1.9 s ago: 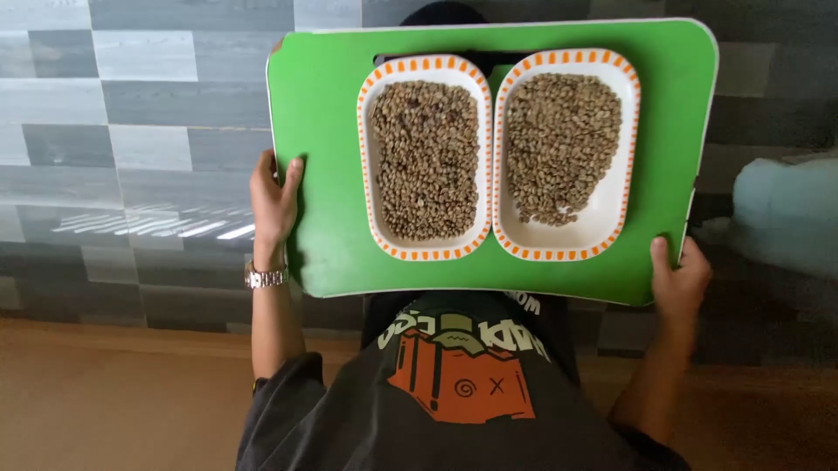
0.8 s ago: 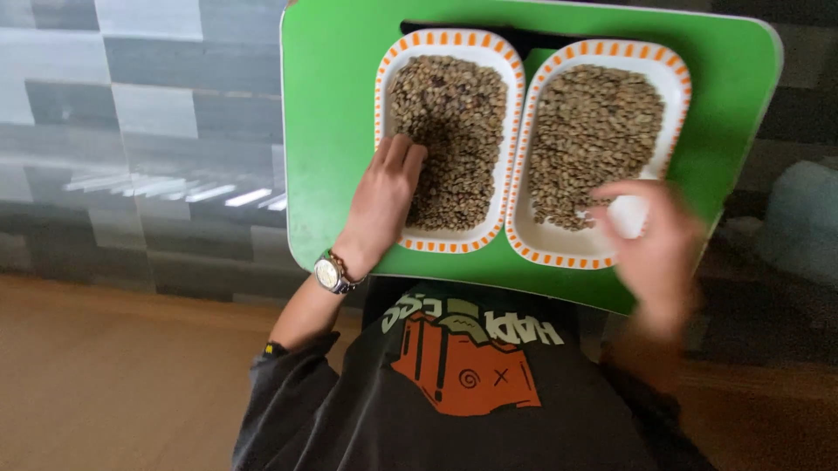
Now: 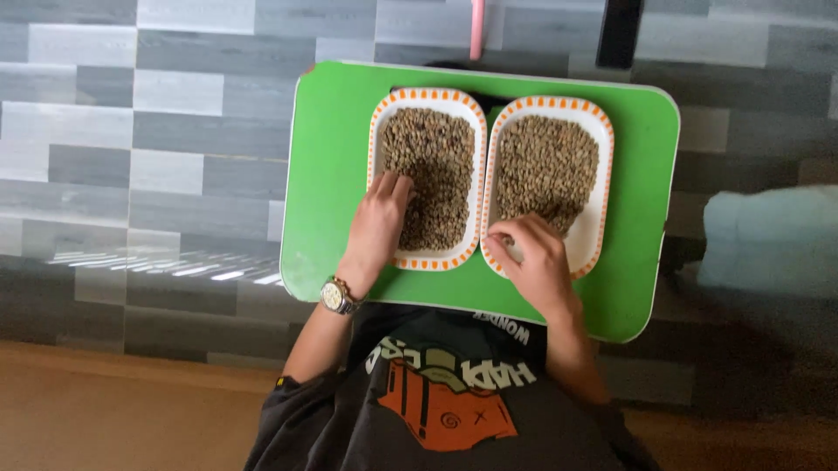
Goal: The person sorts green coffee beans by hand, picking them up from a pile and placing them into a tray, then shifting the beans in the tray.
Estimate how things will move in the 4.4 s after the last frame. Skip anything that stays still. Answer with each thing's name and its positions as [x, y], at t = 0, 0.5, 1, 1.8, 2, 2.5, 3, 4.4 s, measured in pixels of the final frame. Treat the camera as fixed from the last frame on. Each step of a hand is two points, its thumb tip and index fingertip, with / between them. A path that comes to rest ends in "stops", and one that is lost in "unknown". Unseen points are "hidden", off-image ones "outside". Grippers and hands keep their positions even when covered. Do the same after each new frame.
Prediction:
green coffee bean: hidden [475, 238] [518, 238] hidden hidden hidden hidden hidden
left hand: [410, 193]/[407, 189] [477, 247]/[478, 242] [483, 245]/[489, 240] [411, 196]/[419, 186] [398, 170]/[407, 165] [426, 197]/[430, 205] [468, 235]/[468, 240] [469, 246]/[476, 241]
right hand: [489, 236]/[490, 232] [477, 239]/[476, 236] [525, 232]/[531, 230] [530, 232]/[537, 228] [531, 232]/[541, 224] [515, 239]/[518, 235] [498, 247]/[501, 245] [485, 247]/[485, 246]

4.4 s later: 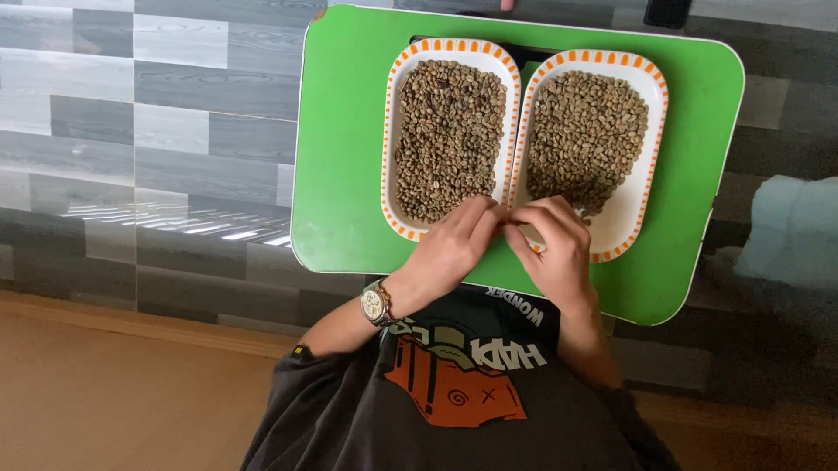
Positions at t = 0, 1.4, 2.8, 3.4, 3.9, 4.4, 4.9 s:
left hand: [492, 217]/[500, 212] [465, 216]/[461, 192] [514, 285]/[505, 232] [502, 275]/[510, 233] [478, 286]/[497, 254] [461, 308]/[484, 290] [467, 308]/[485, 290]
right hand: [509, 219]/[509, 217] [607, 215]/[613, 211] [640, 294]/[607, 259] [572, 315]/[570, 266] [460, 278]/[488, 273] [443, 298]/[405, 281] [570, 240]/[516, 227]

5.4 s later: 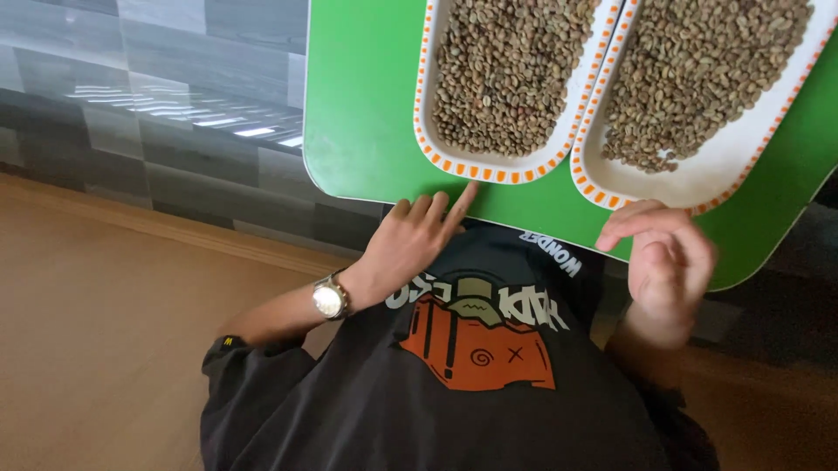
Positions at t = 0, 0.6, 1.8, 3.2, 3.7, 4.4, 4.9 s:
left hand: [456, 217]/[468, 175] [370, 167]/[357, 126] [143, 91]/[139, 69] outside [474, 57]/[485, 52] [532, 124]/[549, 103] [602, 160]/[611, 159]
right hand: [649, 245]/[627, 230] [636, 221]/[616, 211] [590, 236]/[590, 225] [589, 217]/[594, 203] [582, 193]/[582, 179] [567, 154]/[572, 144] [610, 153]/[618, 149]

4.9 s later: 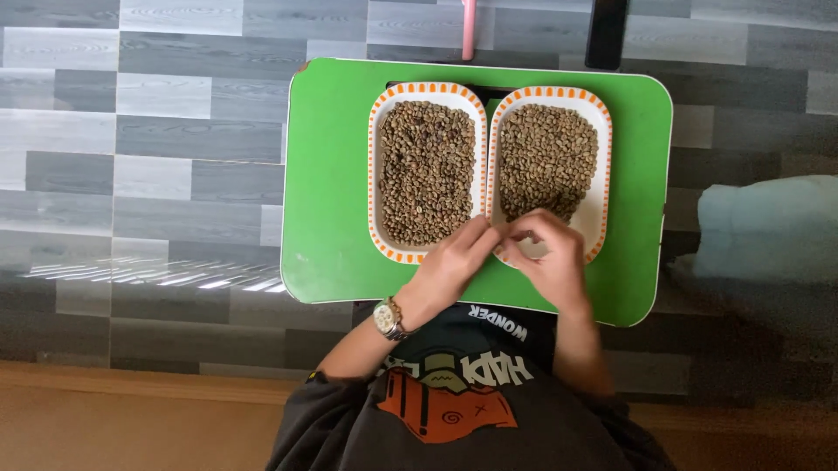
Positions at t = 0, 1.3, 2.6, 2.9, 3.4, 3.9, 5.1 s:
left hand: [495, 239]/[501, 237] [455, 134]/[464, 132] [487, 201]/[491, 192] [432, 168]/[425, 150] [430, 158]/[433, 147] [463, 220]/[460, 226] [441, 151]/[450, 147]
right hand: [503, 235]/[506, 232] [529, 223]/[532, 219] [540, 222]/[545, 212] [535, 224]/[537, 216] [529, 227]/[533, 218] [501, 235]/[500, 231] [533, 230]/[538, 224]

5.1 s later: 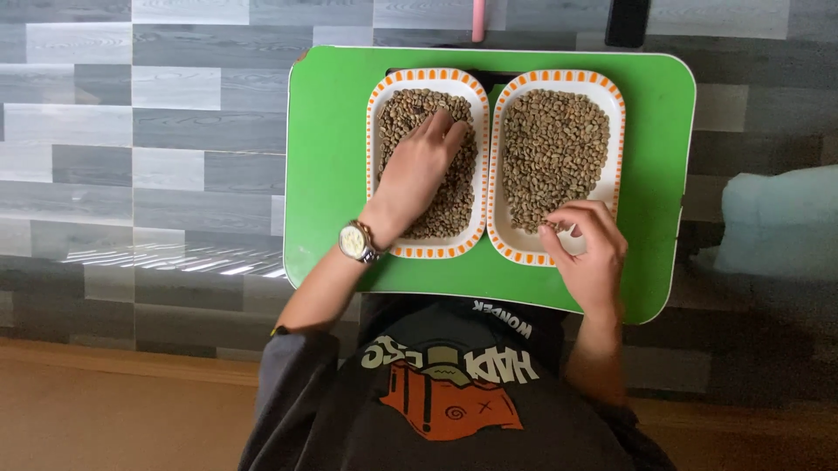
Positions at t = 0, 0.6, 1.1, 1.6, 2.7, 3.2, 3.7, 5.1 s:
left hand: [451, 138]/[460, 133] [453, 138]/[462, 134] [478, 222]/[486, 214] [499, 222]/[501, 217] [439, 165]/[446, 157] [426, 151]/[431, 150] [469, 205]/[470, 207] [457, 196]/[457, 196]
right hand: [545, 220]/[551, 214] [538, 220]/[541, 214] [500, 223]/[498, 219] [512, 219]/[508, 219] [556, 209]/[557, 195] [542, 212]/[542, 201] [518, 220]/[515, 216] [549, 207]/[562, 227]

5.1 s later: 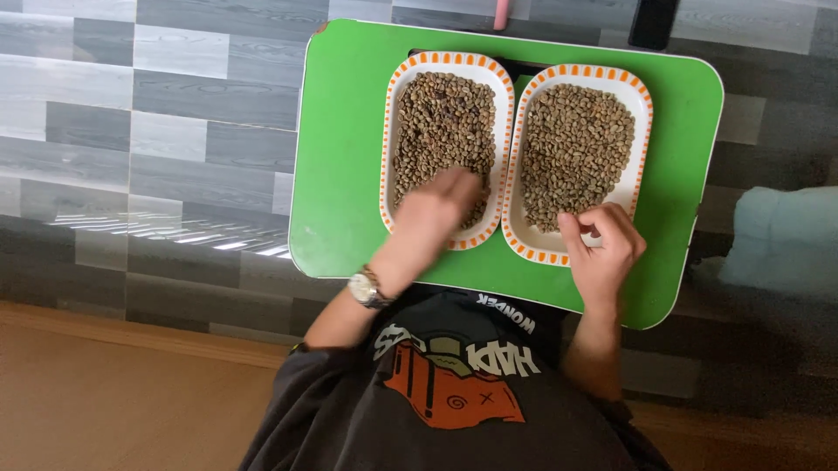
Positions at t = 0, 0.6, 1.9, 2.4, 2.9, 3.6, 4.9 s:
green coffee bean: hidden hidden [522, 216] [551, 216] [560, 218] hidden hidden
left hand: [472, 189]/[473, 188] [421, 167]/[430, 167] [508, 221]/[516, 215] [540, 223]/[549, 222] [543, 223]/[553, 224] [544, 220]/[534, 219] [426, 150]/[431, 155]
right hand: [565, 206]/[577, 228] [560, 208]/[564, 222] [523, 217]/[521, 219] [553, 217]/[553, 217] [554, 217]/[567, 214] [568, 210]/[568, 201] [560, 212]/[559, 210]

